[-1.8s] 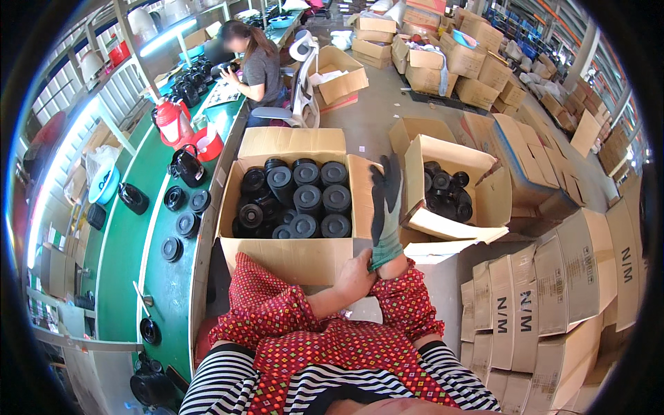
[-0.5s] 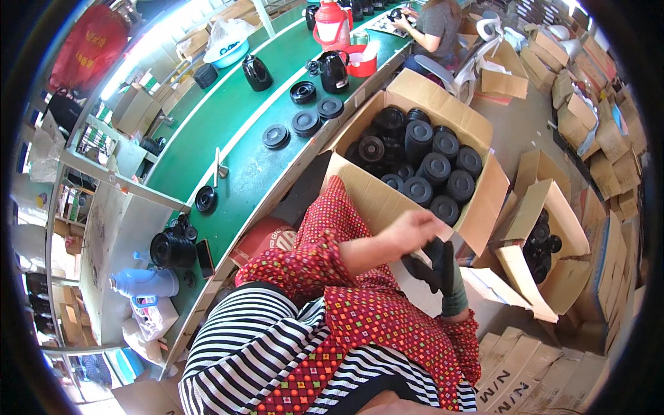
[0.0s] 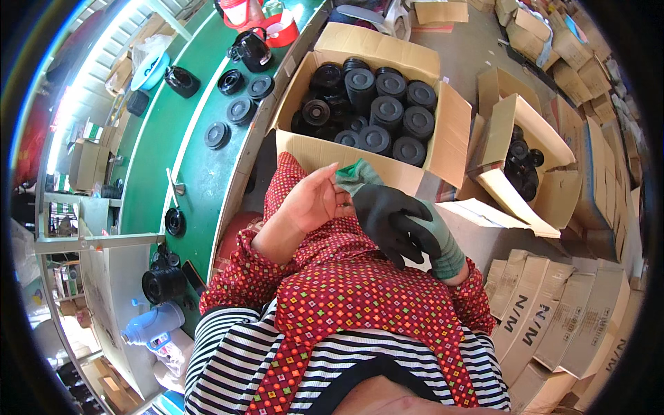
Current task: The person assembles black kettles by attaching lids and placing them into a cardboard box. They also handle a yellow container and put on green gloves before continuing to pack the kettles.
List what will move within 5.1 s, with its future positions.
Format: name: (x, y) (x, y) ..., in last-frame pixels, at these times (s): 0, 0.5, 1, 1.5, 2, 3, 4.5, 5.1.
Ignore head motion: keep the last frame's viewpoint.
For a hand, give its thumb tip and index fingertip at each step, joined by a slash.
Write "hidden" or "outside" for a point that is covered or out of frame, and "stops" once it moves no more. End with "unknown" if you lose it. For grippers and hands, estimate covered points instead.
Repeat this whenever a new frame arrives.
left hand: (335, 168)/(359, 171) (364, 193)/(369, 194) (379, 217)/(381, 208) (387, 239)/(392, 227) (340, 197)/(354, 186) (318, 133)/(328, 122) (241, 146)/(224, 134) (244, 149)/(229, 137)
right hand: (396, 219)/(382, 208) (420, 209)/(429, 190) (404, 224)/(403, 222) (389, 235)/(387, 233) (333, 208)/(338, 211) (262, 194)/(267, 192) (241, 101)/(238, 89) (244, 90)/(243, 86)

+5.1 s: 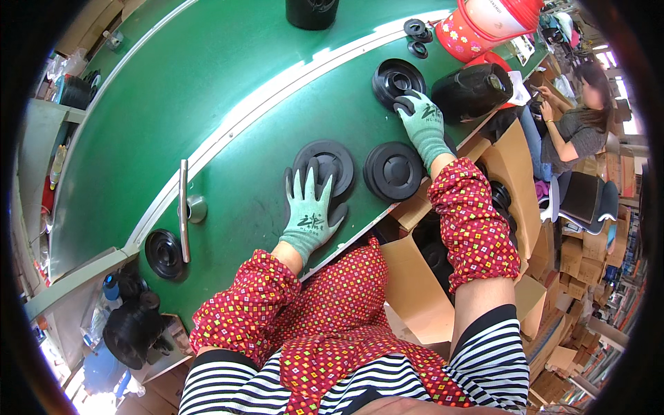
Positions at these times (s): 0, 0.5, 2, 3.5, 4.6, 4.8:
round black plastic lid: (324, 168) (324, 168) (324, 168) (299, 169) (297, 230) (300, 237)
short stack of black lids: (393, 171) (393, 171) (393, 171) (392, 159) (445, 248) (459, 272)
glossy black plastic lid: (398, 83) (393, 121) (403, 85) stops
left hand: (343, 210)/(332, 173) (344, 210)/(332, 172) (344, 206)/(333, 170) (319, 192)/(292, 161) (264, 231)/(292, 218) (268, 241)/(297, 225)
right hand: (396, 109)/(399, 99) (418, 177)/(414, 156) (402, 111)/(406, 102) (390, 171)/(417, 171) (446, 250)/(390, 223) (456, 264)/(402, 238)

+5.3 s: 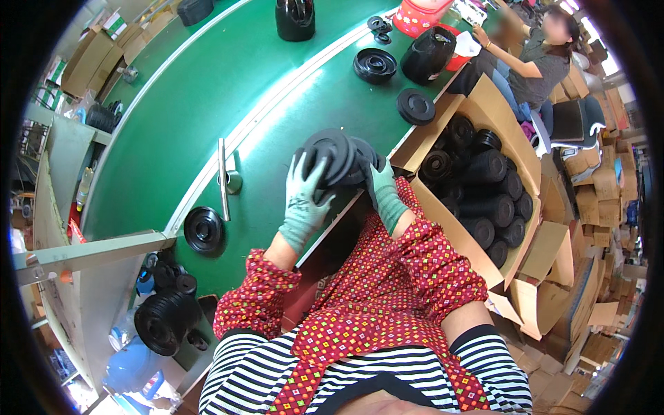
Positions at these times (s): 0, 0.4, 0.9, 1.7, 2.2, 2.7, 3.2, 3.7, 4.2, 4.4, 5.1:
round black plastic lid: (328, 156) (351, 161) (313, 134) (295, 130) (295, 130) hidden hidden hidden hidden hidden hidden
short stack of black lids: (359, 162) (364, 184) (316, 152) (306, 143) (306, 143) (314, 144) (313, 117) (321, 105) stops
round black plastic lid: (416, 106) (416, 106) (416, 106) (409, 103) (396, 120) (303, 129) (310, 100) (323, 88) stops
left hand: (328, 192)/(326, 155) (356, 204)/(357, 165) (316, 164)/(288, 127) (421, 142)/(413, 98) (402, 148)/(404, 107) (317, 152)/(296, 114) (313, 137)/(300, 96) (344, 156)/(337, 119) (489, 284)/(501, 264) (510, 322)/(524, 305) (508, 247)/(514, 227)
right hand: (364, 157)/(370, 154) (385, 159)/(370, 166) (336, 151)/(337, 143) (450, 270)/(445, 264) (447, 284)/(442, 278) (437, 274)/(430, 268) (436, 278)/(428, 272) (426, 283)/(421, 280) (436, 279)/(431, 274) (457, 269)/(455, 262) (501, 243)/(501, 235)

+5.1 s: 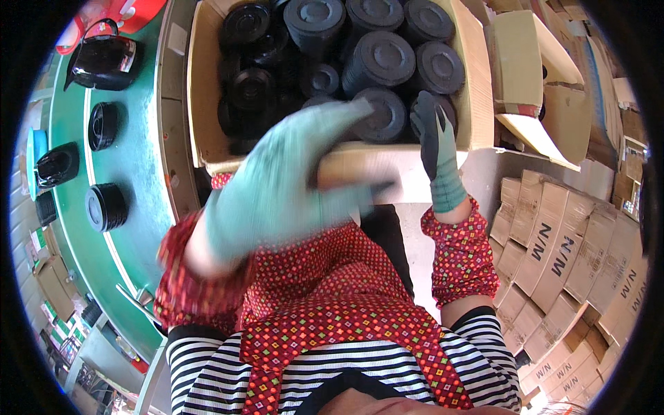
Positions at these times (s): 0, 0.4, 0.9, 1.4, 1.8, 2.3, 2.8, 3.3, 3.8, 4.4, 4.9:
tall stack of black lids: (380, 62) (377, 62) (375, 61) (351, 60) (144, 190) (125, 185) (110, 143) (103, 157) stops
left hand: (367, 184)/(370, 118) (366, 50)/(353, 52) (367, 53)/(372, 53) (331, 68)/(301, 37) (126, 207)/(131, 177) (99, 208)/(118, 173) (82, 160)/(112, 128) (266, 108)/(268, 88) (359, 78)/(364, 98) (352, 84)/(358, 99) (357, 89)/(358, 102)
right hand: (421, 110)/(418, 93) (396, 77)/(389, 66) (379, 63)/(373, 69) (357, 71)/(369, 46) (136, 197)/(146, 149) (125, 174)/(149, 140) (302, 170)/(296, 149) (381, 117)/(408, 96) (384, 126)/(409, 103) (380, 129)/(415, 106) (384, 124)/(420, 101)

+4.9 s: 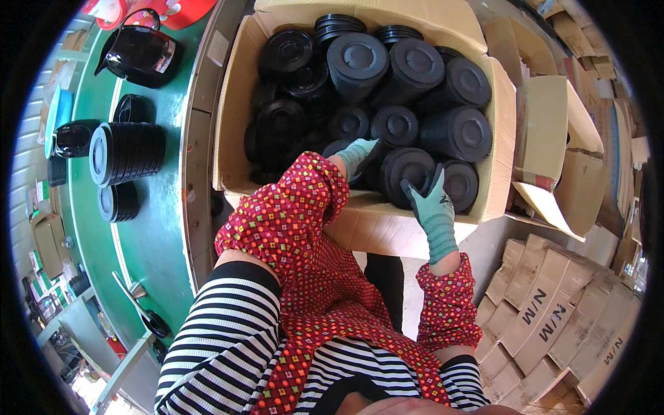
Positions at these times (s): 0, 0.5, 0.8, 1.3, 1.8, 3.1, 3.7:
tall stack of black lids: (405, 176) (410, 175) (410, 177) (412, 170) (262, 184) (138, 207) (128, 217)
left hand: (384, 139)/(383, 151) (389, 140)/(392, 153) (393, 144)/(379, 151) (391, 145)/(400, 149) (238, 176)/(233, 150) (120, 241)/(131, 220) (299, 121)/(305, 90)
right hand: (404, 183)/(443, 164) (410, 183)/(446, 164) (410, 185)/(448, 167) (422, 181)/(459, 166) (265, 212)/(297, 131) (149, 238)/(154, 187) (395, 98)/(383, 96)

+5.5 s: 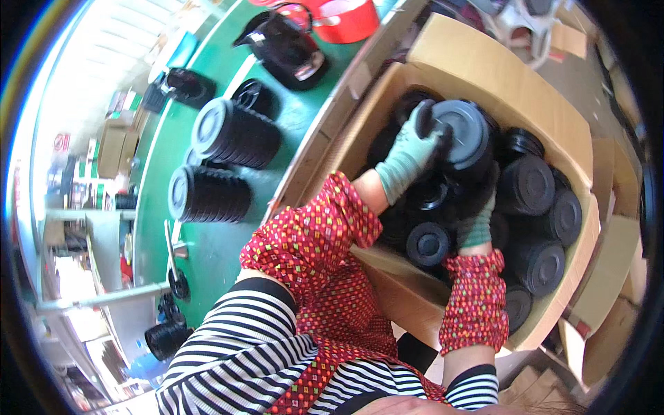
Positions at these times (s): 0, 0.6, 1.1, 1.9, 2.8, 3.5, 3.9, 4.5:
tall stack of black lids: (461, 140) (251, 205) (259, 184) (217, 184) (222, 189) stops
stack of glossy black lids: hidden hidden (455, 165) (455, 165) (452, 158) (473, 165) (401, 260) (277, 361)
left hand: (439, 129)/(426, 106) (246, 231)/(212, 194) (257, 229)/(223, 183) (240, 218)/(207, 175) (416, 197)/(415, 154) (411, 171)/(407, 155) (361, 218)/(393, 214) (265, 361)/(284, 323)
right hand: (485, 165)/(464, 147) (304, 181)/(286, 174) (298, 191)/(302, 178) (308, 184)/(310, 176) (454, 176)/(464, 178) (476, 178)/(474, 167) (403, 271)/(433, 235) (268, 377)/(316, 354)

